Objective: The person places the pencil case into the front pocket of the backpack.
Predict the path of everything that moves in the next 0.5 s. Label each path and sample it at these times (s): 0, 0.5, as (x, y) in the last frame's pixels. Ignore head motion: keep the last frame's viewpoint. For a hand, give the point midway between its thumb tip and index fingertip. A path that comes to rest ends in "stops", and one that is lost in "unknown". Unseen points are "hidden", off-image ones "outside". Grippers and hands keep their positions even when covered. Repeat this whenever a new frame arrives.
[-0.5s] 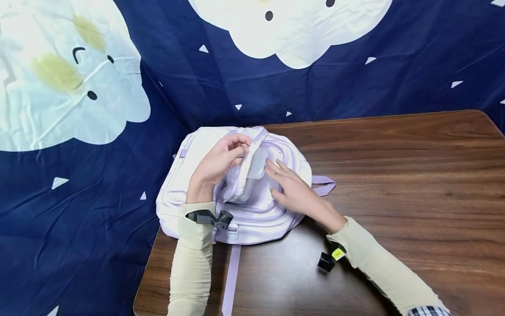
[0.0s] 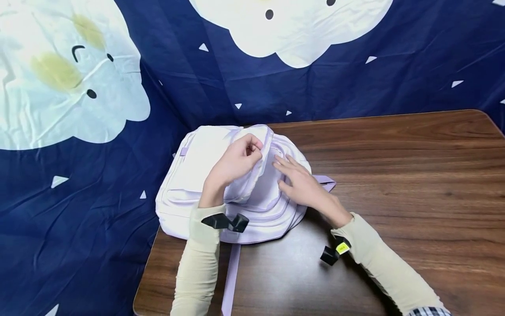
left hand: (253, 152) (265, 160)
right hand: (270, 172) (288, 164)

